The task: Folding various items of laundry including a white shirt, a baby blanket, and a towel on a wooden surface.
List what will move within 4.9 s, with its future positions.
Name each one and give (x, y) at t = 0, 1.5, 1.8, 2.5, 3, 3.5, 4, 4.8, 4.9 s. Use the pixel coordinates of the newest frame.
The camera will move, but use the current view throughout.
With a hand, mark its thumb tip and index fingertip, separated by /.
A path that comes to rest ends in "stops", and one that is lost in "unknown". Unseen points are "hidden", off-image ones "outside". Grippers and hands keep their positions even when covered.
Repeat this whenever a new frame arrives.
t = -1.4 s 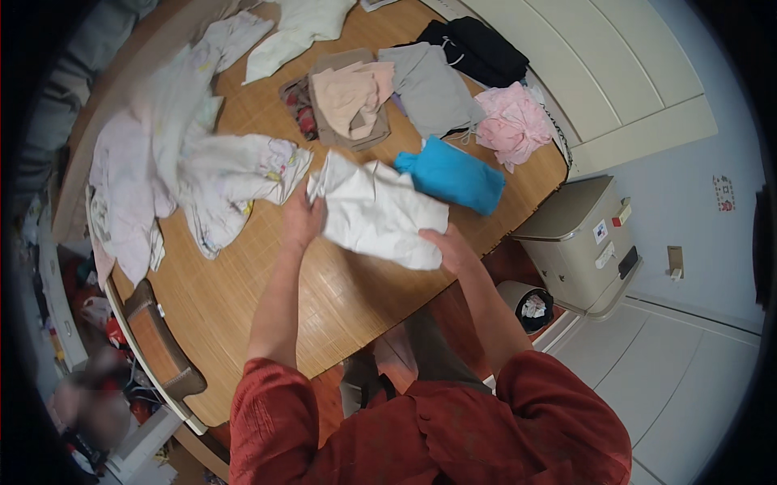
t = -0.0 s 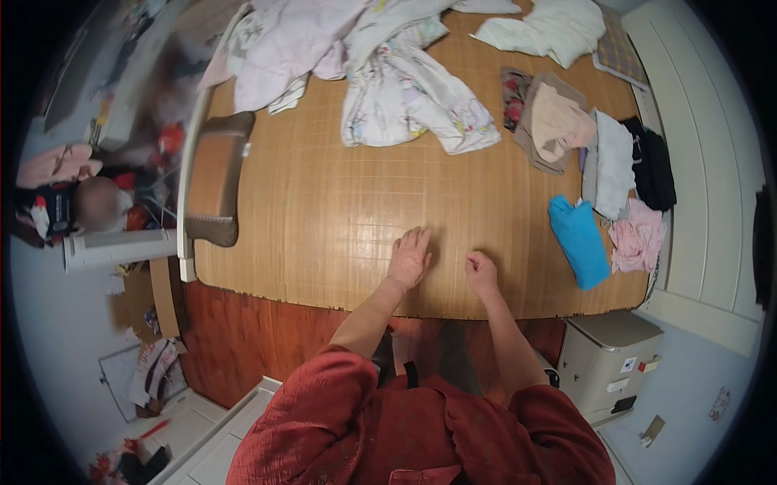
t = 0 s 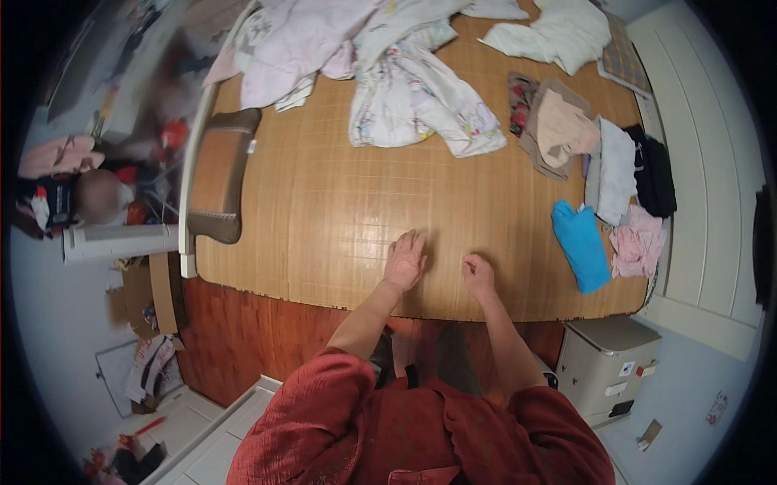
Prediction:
white cartoon-print baby blanket: (415, 97) (415, 97) (415, 97) (426, 106) (396, 175) (358, 214) (306, 213) (464, 197) (442, 187)
left hand: (424, 258)/(424, 233) (305, 262)/(284, 232) (324, 254)/(311, 223) (311, 263)/(300, 245) (350, 268)/(337, 242) (270, 316)/(284, 310) (292, 305)/(308, 287) (293, 177)/(314, 168) (272, 172)/(293, 161)
right hand: (467, 264)/(468, 260) (389, 222)/(389, 226) (406, 213)/(408, 208) (393, 141)/(391, 127) (334, 298)/(338, 292) (388, 220)/(379, 215) (237, 15)/(235, 8) unknown

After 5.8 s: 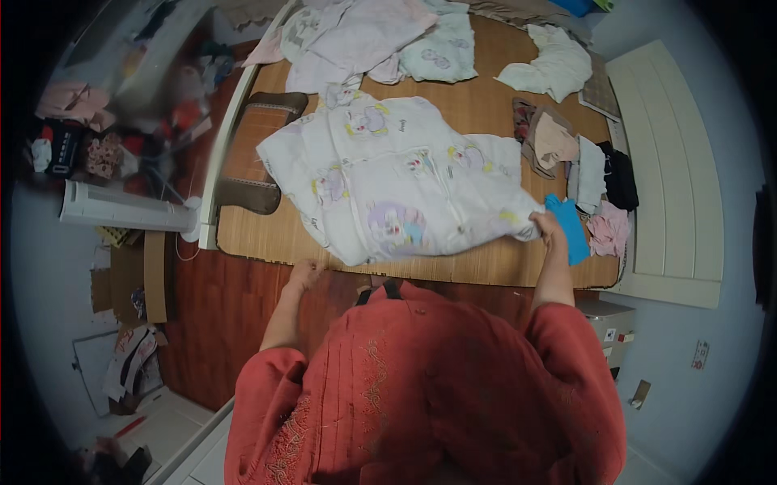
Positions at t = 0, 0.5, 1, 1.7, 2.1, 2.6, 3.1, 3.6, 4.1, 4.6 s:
white cartoon-print baby blanket: (395, 179) (389, 182) (407, 172) (421, 174) (415, 182) (413, 185) (407, 181) (410, 183) (442, 91) (429, 140)
left hand: (324, 267)/(318, 270) (328, 244)/(319, 245) (327, 226)/(322, 223) (311, 202)/(309, 205) (343, 205)/(334, 213) (346, 239)/(327, 235) (352, 212)/(337, 202) (350, 262)/(336, 257) (202, 42)/(208, 49) (231, 143)/(223, 148)
right hand: (529, 217)/(530, 212) (508, 270)/(513, 266) (503, 213)/(508, 221) (531, 237)/(530, 228) (487, 262)/(493, 262) (532, 256)/(528, 254) (496, 247)/(495, 247) (486, 259)/(489, 260) (649, 91)/(642, 95) (575, 194)/(582, 203)

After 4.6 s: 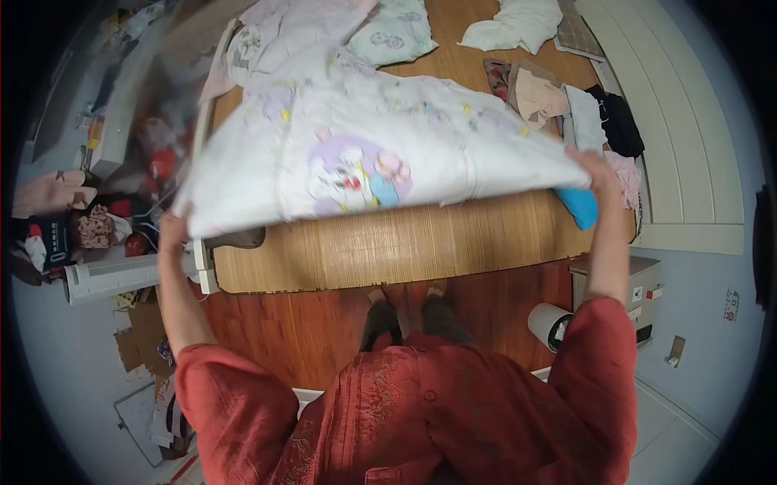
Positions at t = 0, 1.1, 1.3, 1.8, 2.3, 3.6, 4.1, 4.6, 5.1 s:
white cartoon-print baby blanket: (370, 145) (384, 214) (378, 215) (363, 88) (371, 151) (383, 208) (375, 161) (376, 161) (381, 178)
left hand: (190, 202)/(187, 207) (321, 326)/(322, 304) (271, 328)/(271, 318) (79, 131)/(83, 139) (176, 254)/(180, 255) (271, 326)/(274, 334) (198, 199)/(208, 196) (331, 225)/(325, 193) (323, 241)/(321, 212)
right hand: (566, 152)/(577, 158) (517, 265)/(515, 264) (532, 235)/(532, 237) (666, 29)/(664, 36) (603, 156)/(604, 160) (553, 232)/(556, 233) (529, 79)/(527, 77) (481, 164)/(483, 173) (504, 205)/(508, 205)

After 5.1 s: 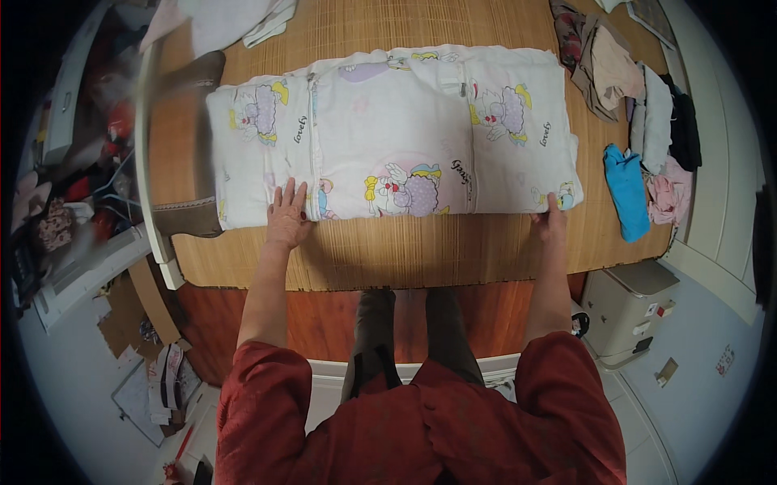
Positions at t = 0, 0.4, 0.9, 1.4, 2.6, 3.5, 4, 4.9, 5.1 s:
white cartoon-print baby blanket: (391, 136) (412, 136) (397, 127) (383, 131) (339, 144) (288, 150) (301, 153) (260, 204) (263, 195)
left hand: (306, 223)/(304, 184) (459, 191)/(459, 160) (428, 167)/(405, 138) (448, 190)/(431, 152) (380, 215)/(345, 175) (323, 217)/(267, 195) (324, 225)/(269, 211) (257, 271)/(258, 273) (261, 260)/(275, 254)
right hand: (548, 193)/(550, 191) (555, 179)/(567, 169) (438, 217)/(439, 196) (483, 159)/(486, 150) (406, 167)/(416, 156) (288, 151)/(264, 119) (306, 121)/(290, 88) (275, 190)/(298, 158) (277, 205)/(292, 185)

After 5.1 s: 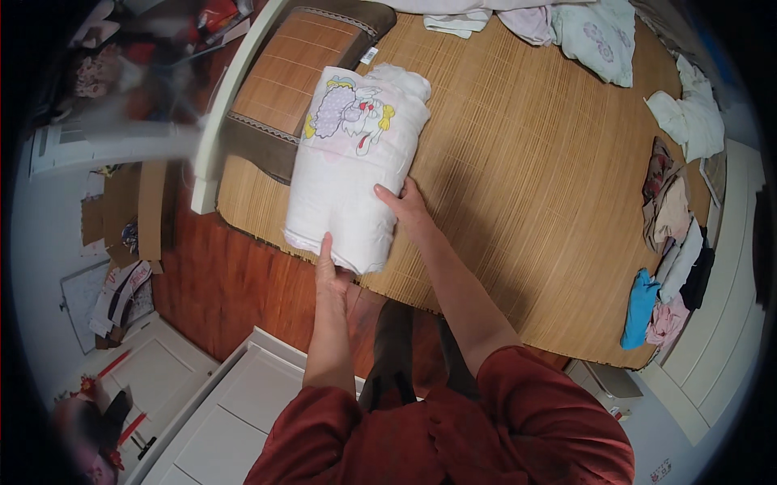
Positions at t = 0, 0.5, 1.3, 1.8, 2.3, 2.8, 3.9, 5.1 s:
white cartoon-print baby blanket: (354, 167) (324, 154) (294, 80) (286, 76) stops
pale lilac-pink sheet: outside outside outside outside outside outside (494, 36) (459, 58)
left hand: (327, 232)/(334, 230) (281, 214)/(295, 195) (271, 154)/(242, 150) (326, 155)/(309, 114) (310, 144)/(291, 96) (302, 134)/(291, 95) (418, 154)/(431, 164) (438, 246)/(404, 184)
right hand: (378, 187)/(392, 175) (360, 154)/(367, 130) (316, 143)/(342, 111) (421, 69)/(441, 51) (470, 23)/outside (478, 15)/(477, 15) (442, 220)/(435, 228) (486, 192)/(483, 155)

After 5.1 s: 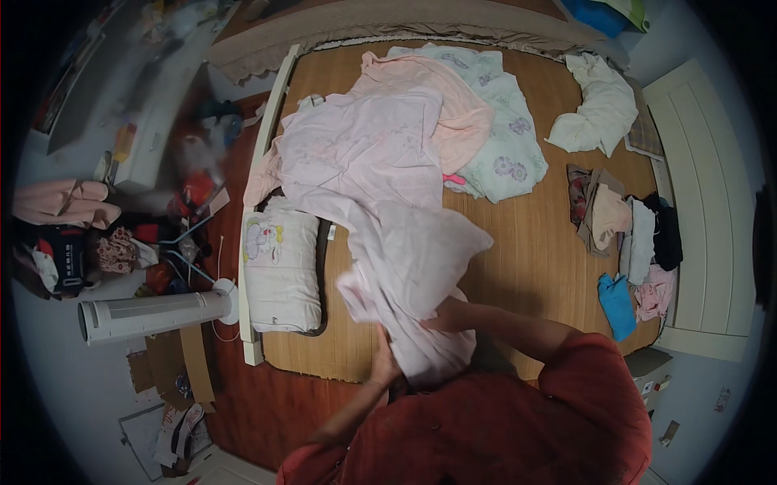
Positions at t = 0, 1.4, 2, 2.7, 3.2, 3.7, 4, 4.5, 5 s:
pale lilac-pink sheet: (388, 218) hidden hidden (333, 81) stops
white towel with grey stripes: (311, 103) (363, 203) (368, 214) (364, 271) (369, 319) (385, 366) (448, 362) (513, 389) (534, 389)
left hand: (412, 351)/(380, 323) (385, 279)/(361, 258) (387, 298)/(381, 297) (373, 369)/(364, 345) (328, 345)/(342, 321) (391, 349)/(402, 337) (407, 360)/(414, 339) (443, 412)/(474, 377) (351, 394)/(435, 364)
right hand: (420, 319)/(414, 297) (438, 187)/(434, 175) (398, 262)/(401, 260) (367, 239)/(361, 242) (367, 316)/(367, 291) (389, 431)/(373, 389) (534, 393)/(507, 371) (602, 380)/(589, 370) (671, 379)/(666, 357)

